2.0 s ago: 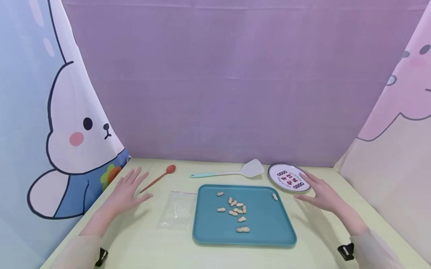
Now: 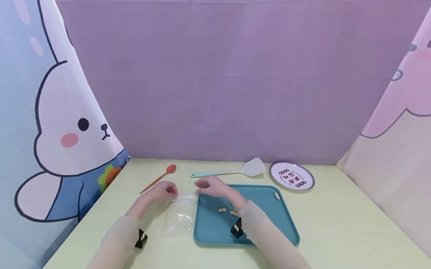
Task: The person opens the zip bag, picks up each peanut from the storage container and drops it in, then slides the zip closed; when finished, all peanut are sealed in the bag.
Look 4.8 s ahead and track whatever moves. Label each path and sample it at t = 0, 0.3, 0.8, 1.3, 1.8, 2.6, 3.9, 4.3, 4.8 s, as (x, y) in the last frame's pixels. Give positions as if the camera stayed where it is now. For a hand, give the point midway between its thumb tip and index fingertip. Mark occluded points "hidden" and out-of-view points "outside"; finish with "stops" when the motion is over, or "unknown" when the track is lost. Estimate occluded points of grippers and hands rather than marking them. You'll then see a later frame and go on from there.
clear plastic zip bag: (180, 214) (179, 211) (177, 205) (182, 199) (185, 195) (190, 187) (194, 182) (191, 184) (189, 185)
left hand: (175, 196) (179, 188) (183, 176) (189, 183) (189, 183) (185, 188) (184, 179) (187, 183) (190, 178)
right hand: (194, 187) (192, 188) (191, 187) (191, 186) (191, 183) (197, 179) (198, 177) (198, 180) (195, 183)

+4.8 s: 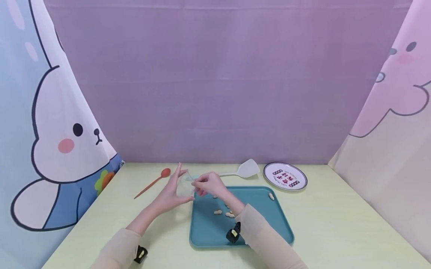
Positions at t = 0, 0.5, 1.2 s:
right hand: (191, 185) (190, 186) (239, 180)

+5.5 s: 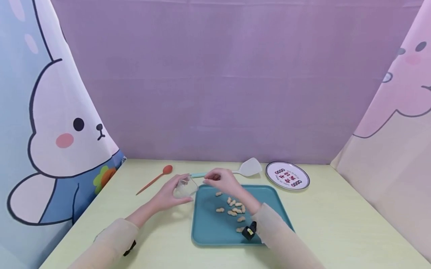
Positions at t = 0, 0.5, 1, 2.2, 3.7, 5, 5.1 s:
peanut in shell: (243, 209) (243, 209) (243, 209) (242, 215) (205, 180) hidden hidden
right hand: (203, 181) (227, 191) (242, 205) (243, 216) (205, 180) (201, 186) (206, 188)

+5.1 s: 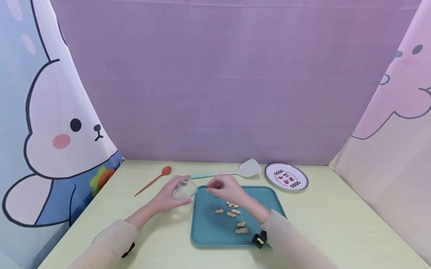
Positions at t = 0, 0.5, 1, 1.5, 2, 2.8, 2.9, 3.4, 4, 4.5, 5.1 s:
peanut in shell: (241, 224) (241, 224) (241, 224) (241, 224) (241, 220) (222, 191) (217, 188) (194, 184) (187, 185) hidden hidden
right hand: (205, 190) (227, 204) (237, 218) (241, 224) (242, 222) (221, 193) (217, 190) (194, 185) (187, 186) (190, 185) (216, 197)

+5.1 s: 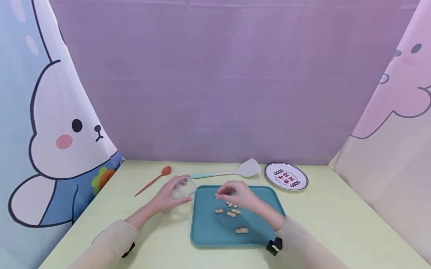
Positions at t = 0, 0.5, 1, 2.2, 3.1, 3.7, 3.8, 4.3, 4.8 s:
long peanut in shell: (242, 230) (242, 230) (241, 230) (240, 216) (201, 185) (191, 184) hidden hidden hidden
right hand: (215, 197) (234, 213) (239, 226) (238, 217) (201, 185) (190, 185) (190, 185) (200, 183) (221, 192)

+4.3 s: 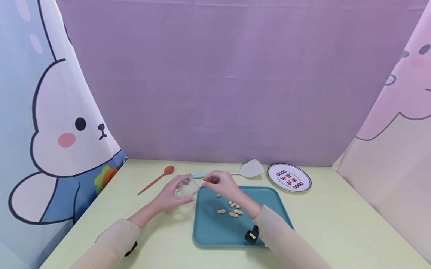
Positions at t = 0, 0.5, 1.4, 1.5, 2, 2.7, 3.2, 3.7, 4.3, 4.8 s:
peanut in shell: (234, 214) (234, 214) (233, 215) (233, 214) (231, 216) (232, 215) (225, 201) (206, 188) (193, 186) hidden
right hand: (202, 183) (223, 193) (231, 213) (231, 215) (231, 218) (232, 218) (224, 202) (206, 190) (193, 186) (198, 186)

